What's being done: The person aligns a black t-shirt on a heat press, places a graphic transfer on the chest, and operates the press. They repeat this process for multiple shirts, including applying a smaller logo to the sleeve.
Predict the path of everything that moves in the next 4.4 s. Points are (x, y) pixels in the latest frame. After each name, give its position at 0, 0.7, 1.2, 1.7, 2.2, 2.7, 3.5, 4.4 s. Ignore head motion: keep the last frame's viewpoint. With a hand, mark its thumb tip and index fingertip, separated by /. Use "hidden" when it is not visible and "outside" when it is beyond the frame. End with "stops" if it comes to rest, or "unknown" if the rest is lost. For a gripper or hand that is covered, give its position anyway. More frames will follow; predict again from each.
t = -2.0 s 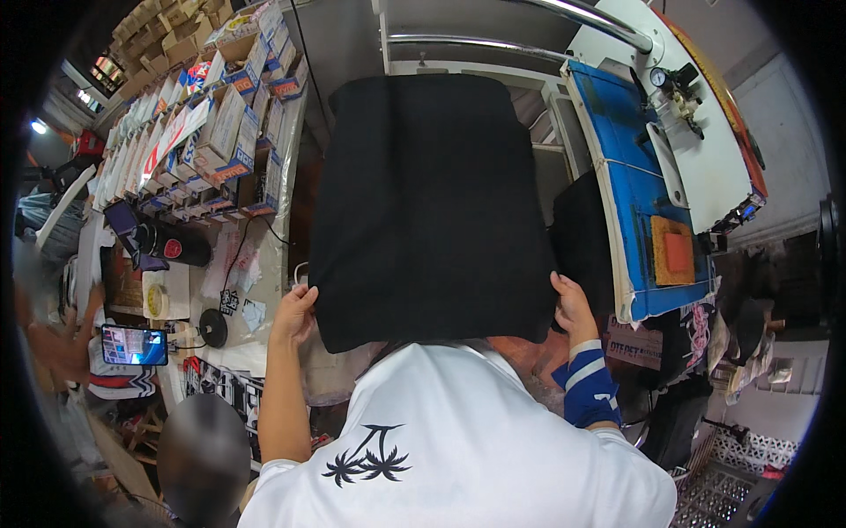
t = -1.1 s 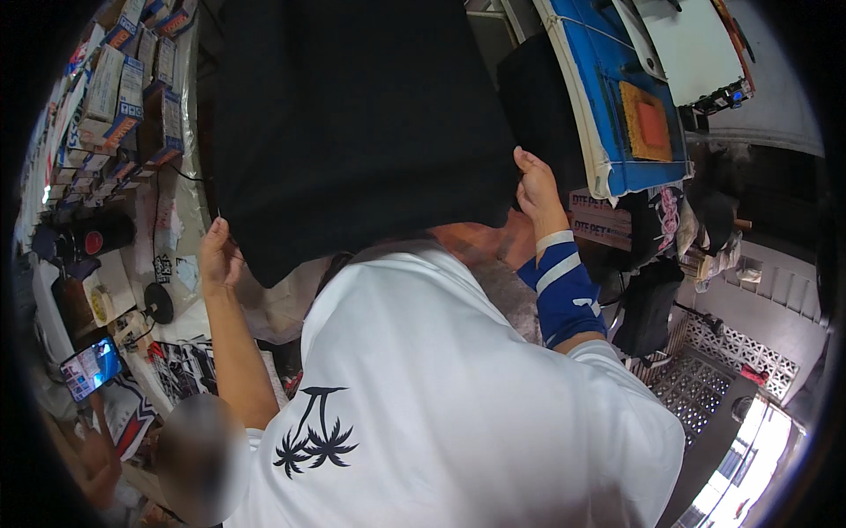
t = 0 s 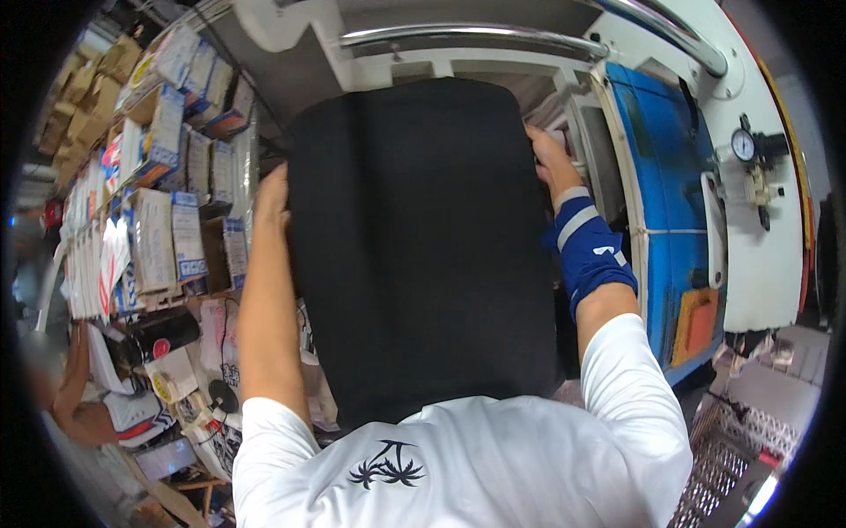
black t-shirt: (420, 244) (425, 241) (427, 244) (423, 236) (424, 240) (417, 235) (418, 238) (420, 274)
left hand: (282, 161)/(294, 162) (259, 158)/(260, 163) (397, 145)/(393, 117) (287, 130)/(280, 141) (355, 119)/(354, 107) (283, 144)/(284, 136) (272, 154)/(269, 160) (312, 372)/(319, 369)
right hand: (517, 121)/(506, 128) (539, 103)/(545, 112) (415, 142)/(416, 115) (518, 94)/(531, 102) (446, 106)/(452, 91) (528, 113)/(528, 119) (542, 118)/(545, 126) (584, 329)/(575, 329)

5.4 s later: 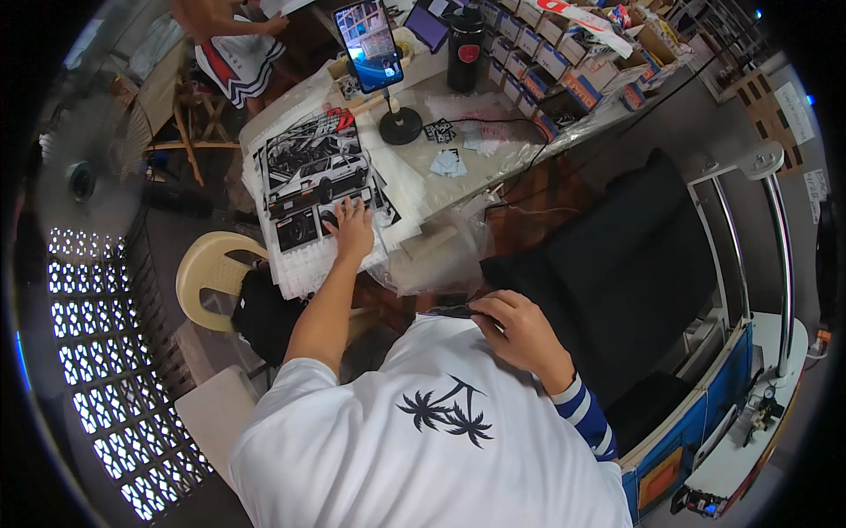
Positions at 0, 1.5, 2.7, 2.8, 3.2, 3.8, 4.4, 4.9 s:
Fujiwara car graphic transfer sheet: (315, 178) (310, 166) (334, 164) (334, 164) (334, 164) (316, 180) (311, 179) (318, 181)
small open cardboard box of labels: (350, 87) (350, 87) (335, 74) (334, 69) (342, 60) (334, 58) stops
left hand: (370, 214)/(360, 202) (376, 208)/(356, 185) (310, 91)/(311, 89) (306, 84)/(307, 80) (334, 71)/(329, 61) (389, 230)/(366, 210) (376, 231)/(357, 230) (344, 218)/(342, 219)
right hand: (481, 318)/(478, 308) (566, 316)/(573, 320) (568, 325)/(574, 333) (572, 327)/(577, 334) (576, 324)/(582, 334) (575, 306)/(582, 315) (556, 299)/(563, 305) (561, 305)/(569, 306)

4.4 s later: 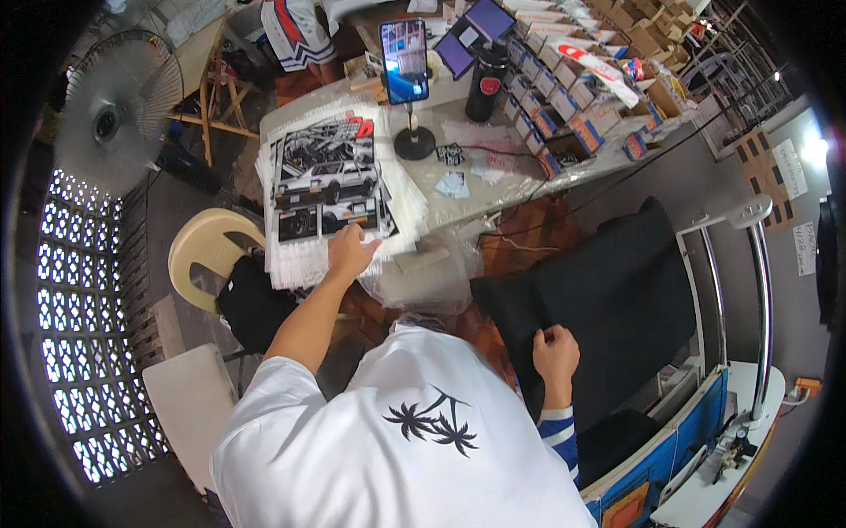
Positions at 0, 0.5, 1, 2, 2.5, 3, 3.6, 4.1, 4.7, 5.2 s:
Fujiwara car graphic transfer sheet: (325, 182) (332, 185) (285, 175) (617, 325) (627, 314) (620, 311) (600, 313) (625, 310) stops
left hand: (378, 243)/(360, 239) (349, 226)/(348, 226) (267, 149)/(277, 134) (558, 310)/(579, 297) (577, 291)/(594, 280) (642, 228)/(651, 228) (650, 220)/(653, 221) (562, 294)/(582, 283) stops
right hand: (541, 331)/(547, 337) (545, 337)/(552, 339) (543, 329)/(544, 334) (592, 399)/(603, 396) (593, 383)/(607, 382) (629, 371)/(630, 373) (682, 315)/(683, 323) (590, 388)/(608, 384) stops

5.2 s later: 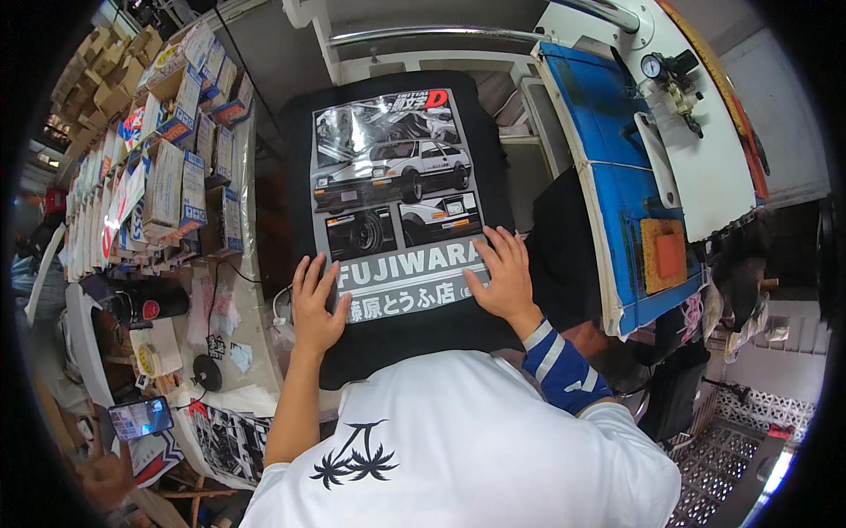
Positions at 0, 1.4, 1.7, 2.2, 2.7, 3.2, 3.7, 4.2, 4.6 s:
left hand: (345, 297)/(335, 265) (314, 223)/(304, 213) (273, 145)/(294, 153) (259, 143)/(253, 143) (263, 145)/(261, 132) (324, 228)/(320, 211) (320, 227)/(318, 218) (273, 149)/(284, 149) (267, 150)/(261, 149)
right hand: (470, 272)/(478, 242) (492, 182)/(498, 173) (467, 109)/(455, 120) (496, 97)/(494, 99) (502, 94)/(500, 96) (467, 198)/(469, 178) (469, 200)/(470, 181) (485, 101)/(482, 104) (496, 95)/(493, 99)

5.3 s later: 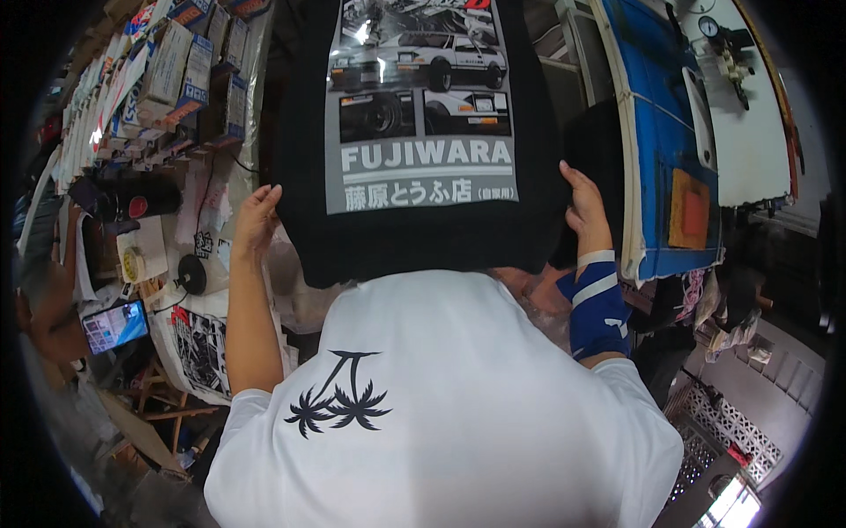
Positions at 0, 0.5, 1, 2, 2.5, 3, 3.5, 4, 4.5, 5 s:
Fujiwara car graphic transfer sheet: (420, 86) (420, 86) (420, 86) (420, 86) (420, 86) (419, 111) (427, 148) (423, 140) (423, 100) (423, 86)
left hand: (276, 189)/(282, 183) (265, 200)/(267, 193) (260, 200)/(262, 193) (281, 216)/(288, 216) (341, 222)/(340, 206) (336, 215)/(335, 199) (343, 204)/(341, 187) (339, 202)/(339, 185) (340, 207)/(339, 189) (336, 193)/(336, 174)
right hand: (562, 162)/(555, 168) (573, 182)/(568, 180) (567, 178)/(563, 173) (568, 188)/(556, 196) (505, 218)/(518, 193) (499, 215)/(513, 192) (503, 198)/(516, 176) (501, 198)/(514, 174) (503, 203)/(513, 181) (521, 178)/(527, 166)

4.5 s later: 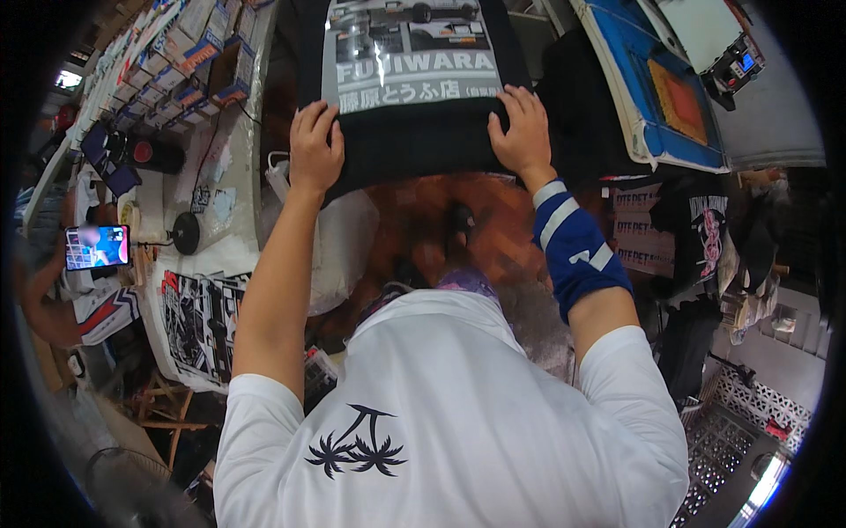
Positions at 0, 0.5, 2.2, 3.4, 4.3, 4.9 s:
left hand: (335, 124)/(334, 106) (332, 121)/(333, 105) (276, 126)/(278, 128) (287, 93)/(285, 92) (285, 11)/(286, 15) (287, 10)/(287, 12)
right hand: (495, 115)/(500, 92) (509, 95)/(513, 87) (566, 104)/(561, 107) (536, 69)/(541, 70) outside outside

